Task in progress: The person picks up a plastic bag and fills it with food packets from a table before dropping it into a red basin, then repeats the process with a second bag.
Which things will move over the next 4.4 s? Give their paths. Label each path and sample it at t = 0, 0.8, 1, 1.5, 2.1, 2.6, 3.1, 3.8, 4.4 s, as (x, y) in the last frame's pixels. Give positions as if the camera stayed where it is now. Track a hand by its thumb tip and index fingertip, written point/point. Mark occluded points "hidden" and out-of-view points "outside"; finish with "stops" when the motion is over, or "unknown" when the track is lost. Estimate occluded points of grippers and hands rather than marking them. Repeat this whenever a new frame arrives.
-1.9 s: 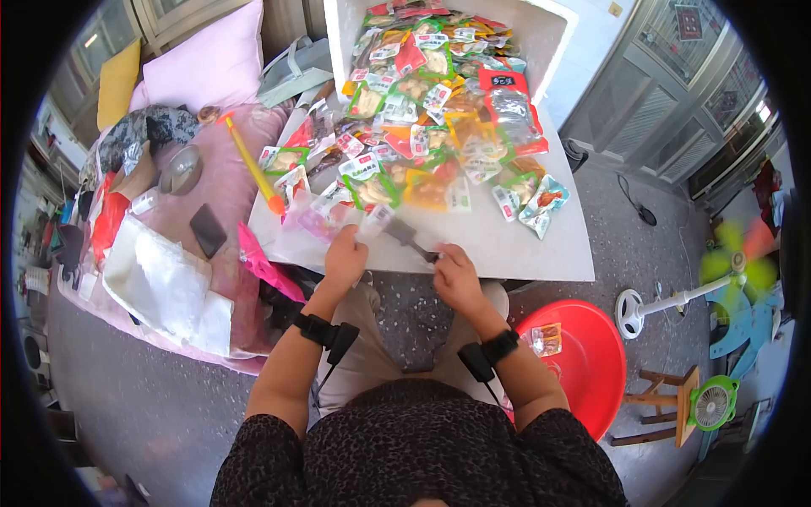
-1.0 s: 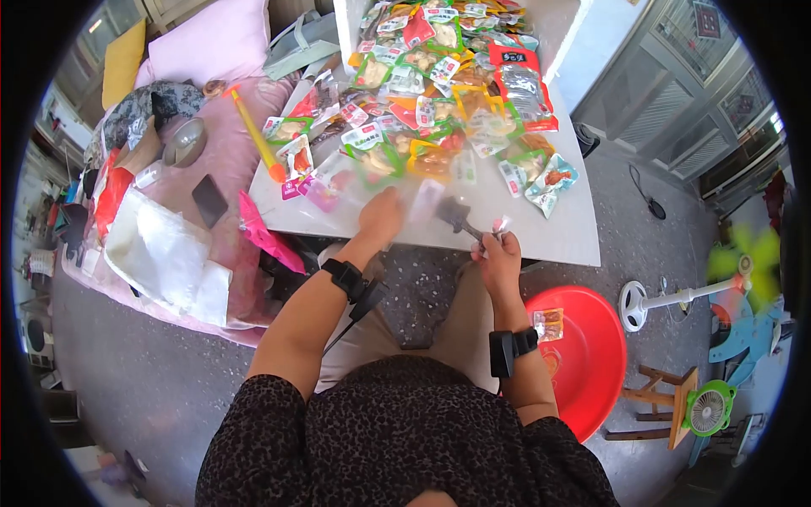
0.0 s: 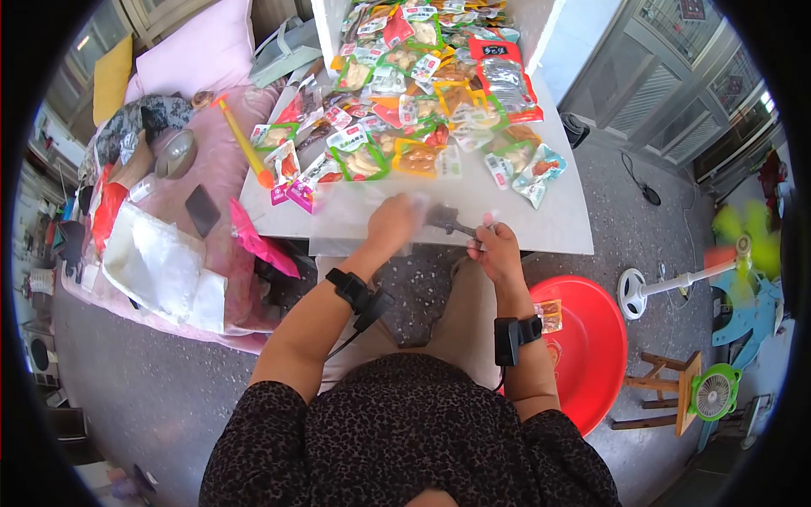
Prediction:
clear plastic bag: (357, 213) (372, 212) (379, 208) (384, 185) (395, 183) (406, 194) stops
clear packet of dark meat: (446, 219) (410, 206) (396, 203) (386, 185) (398, 183) (407, 188) stops
dark meat packet with red and white label: hidden hidden hidden hidden hidden (331, 114) (333, 102) (458, 236) (460, 259)
left hand: (414, 209)/(412, 207) (426, 214)/(424, 213) (427, 215)/(425, 215) (436, 217)/(434, 215) (436, 209)/(435, 208) (322, 143)/(319, 129) (331, 126)/(330, 110) (430, 239)/(443, 226) (416, 256)/(426, 238)
right hand: (480, 227)/(480, 226) (442, 215)/(439, 213) (434, 220)/(428, 222) (429, 215)/(425, 216) (446, 213)/(444, 207) (458, 217)/(457, 210) (457, 218)/(457, 211) (474, 225)/(468, 216) (489, 248)/(480, 240)

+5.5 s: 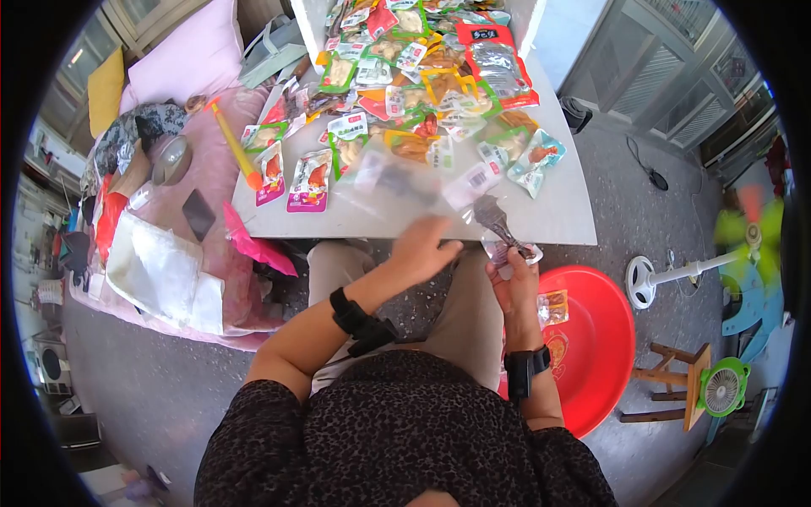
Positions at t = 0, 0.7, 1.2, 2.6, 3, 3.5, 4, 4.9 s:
dark meat packet with red and white label: (492, 215) (461, 239) (425, 210) hidden hidden hidden hidden hidden
silver-edged packet of dark meat: (293, 99) (293, 99) (293, 99) (290, 90) (446, 209) (476, 265) (508, 239) (479, 249)
left hand: (457, 245)/(451, 224) (438, 224)/(432, 223) (438, 231)/(434, 229) (288, 96)/(288, 95) (390, 218)/(391, 211) (424, 299)/(423, 295) (444, 246)/(440, 217) (433, 226)/(430, 227)
right hand: (513, 250)/(519, 242) (480, 247)/(478, 241) (458, 224)/(456, 227) (453, 215)/(448, 214) (496, 209)/(459, 215) (522, 261)/(496, 246) (539, 260)/(533, 250) (514, 254)/(507, 249)

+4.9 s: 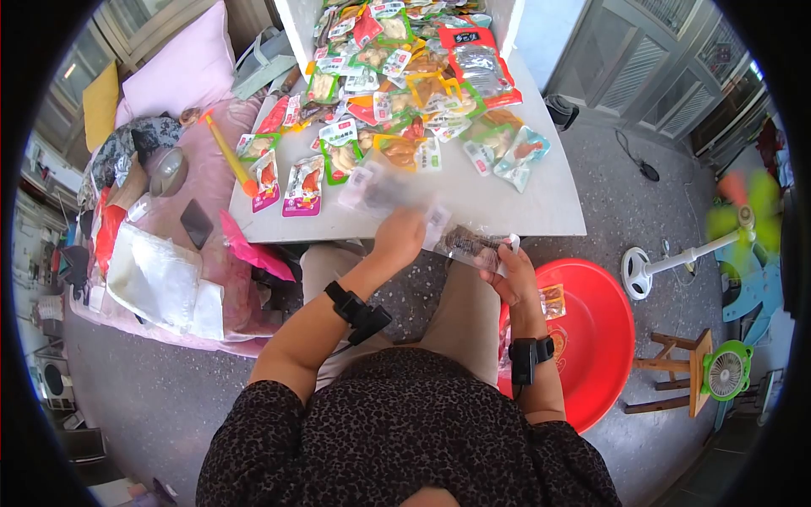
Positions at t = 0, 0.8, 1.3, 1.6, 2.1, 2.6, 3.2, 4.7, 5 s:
clear plastic bag: (387, 194) (371, 203) (373, 208) (386, 207) (378, 200) (384, 207) (413, 214) (499, 280) (514, 288)
silver-edged packet of dark meat: (469, 243) (447, 231) (410, 219) (394, 210) (384, 201) (387, 207) hidden hidden hidden
left hand: (423, 223)/(420, 224) (414, 224)/(411, 224) (421, 241)/(419, 238) (428, 248)/(428, 246) (417, 247)/(417, 244) (401, 258)/(411, 243) (382, 193)/(385, 186) (451, 255)/(453, 252) (483, 261)/(488, 258)
right hand: (502, 246)/(496, 242) (474, 225)/(467, 223) (439, 227)/(435, 229) (436, 227)/(435, 227) (423, 233)/(421, 224) (455, 232)/(455, 226) (460, 224)/(472, 183) (497, 308)/(501, 279) (517, 306)/(521, 282)

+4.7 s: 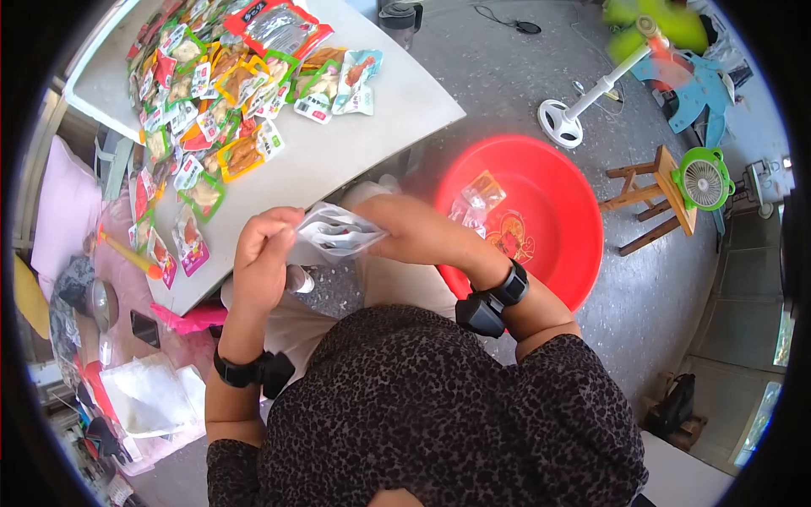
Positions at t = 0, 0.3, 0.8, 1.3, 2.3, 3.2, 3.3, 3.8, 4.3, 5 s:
clear plastic bag: (340, 231) (355, 232) (472, 214) (521, 279) hidden hidden hidden hidden hidden hidden
clear plastic bag: hidden hidden hidden hidden hidden (139, 396) (139, 396) (142, 393) (159, 309) (219, 267)
left hand: (286, 236)/(285, 231) (318, 221)/(320, 214) (321, 217)/(324, 209) (288, 280)/(288, 276) (184, 331)/(183, 330) (161, 390)/(154, 393) (169, 390)/(160, 391) (144, 406)/(147, 405) (169, 288)/(171, 284) (229, 238)/(236, 235)
right hand: (367, 254)/(356, 222) (388, 240)/(378, 213) (506, 220)/(509, 223) (525, 275)/(528, 276) (369, 206)/(369, 201) (335, 229)/(330, 224) (337, 228)/(332, 224) (336, 229)/(330, 225) (282, 233)/(280, 228) (243, 229)/(239, 233)

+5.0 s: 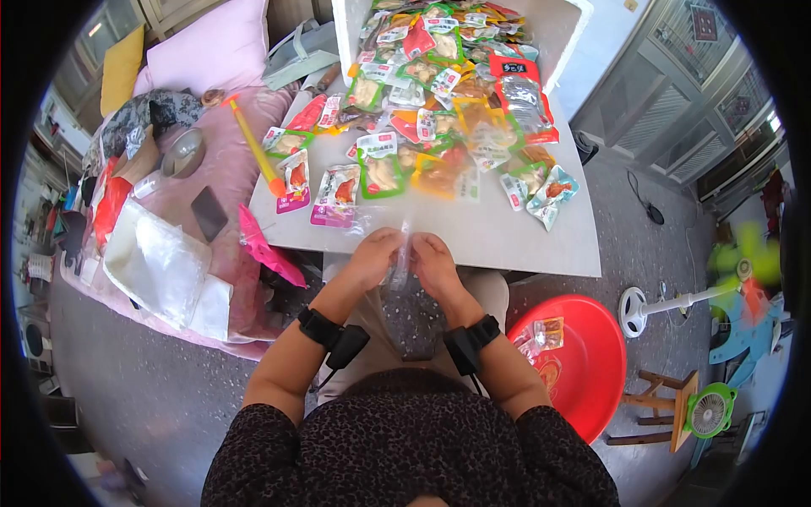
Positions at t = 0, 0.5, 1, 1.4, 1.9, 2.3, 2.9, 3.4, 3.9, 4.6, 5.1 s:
clear plastic bag: (365, 247) (371, 248) (373, 254) (374, 255) (367, 273) (373, 251) (357, 202) (356, 205) (355, 212) (396, 240) (412, 232)
yellow snack packet: (444, 179) (444, 179) (444, 179) (444, 179) (444, 179) (444, 179) (444, 179) (437, 179) (454, 189) (463, 242) (413, 227)
left hand: (400, 236)/(406, 239) (414, 246)/(416, 248) (415, 250)/(416, 253) (414, 254)/(416, 255) (409, 255)/(405, 255) (392, 245)/(389, 246) (382, 235)/(379, 230) (397, 236)/(393, 234) (401, 234)/(397, 232) (440, 242)/(435, 241) (450, 245)/(445, 244)
right hand: (415, 239)/(408, 238) (422, 240)/(414, 241) (420, 242)/(415, 241) (422, 245)/(414, 244) (409, 247)/(400, 247) (422, 245)/(417, 246) (417, 220)/(413, 220) (467, 180)/(476, 183) (482, 193)/(479, 190) (490, 236)/(485, 231) (454, 242)/(452, 244)

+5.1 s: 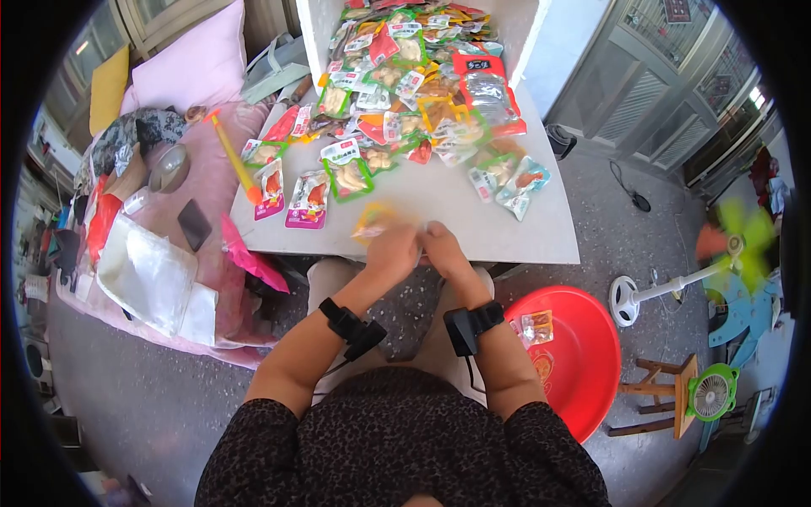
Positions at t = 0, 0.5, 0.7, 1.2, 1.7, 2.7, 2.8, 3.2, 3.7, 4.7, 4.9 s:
clear plastic bag: (378, 228) (370, 205) (370, 206) (367, 204) (368, 204) (374, 212) (372, 213) (369, 213) (371, 218) (362, 222) (363, 223)
yellow snack packet: (380, 224) (366, 204) (367, 204) (364, 203) (364, 201) (368, 209) (367, 209) (364, 208) (357, 207) (368, 208) (369, 208)
yellow snack packet: (451, 129) (451, 129) (451, 129) (451, 129) (431, 103) (445, 241) (442, 241) (433, 242) (376, 222) (354, 227) (354, 228)
yellow snack packet: hidden hidden hidden (424, 109) (419, 115) (424, 186) (424, 186) (424, 186) (424, 186) (423, 182) (441, 186)
right hand: (420, 236)/(419, 238) (418, 221)/(414, 223) (437, 173)/(439, 171) (442, 140)/(447, 139) (437, 138)/(433, 116) (469, 250)/(465, 241) (465, 249)/(462, 240) (452, 243)/(447, 236) (421, 239)/(416, 243) (426, 184)/(446, 172) (451, 188)/(463, 171)

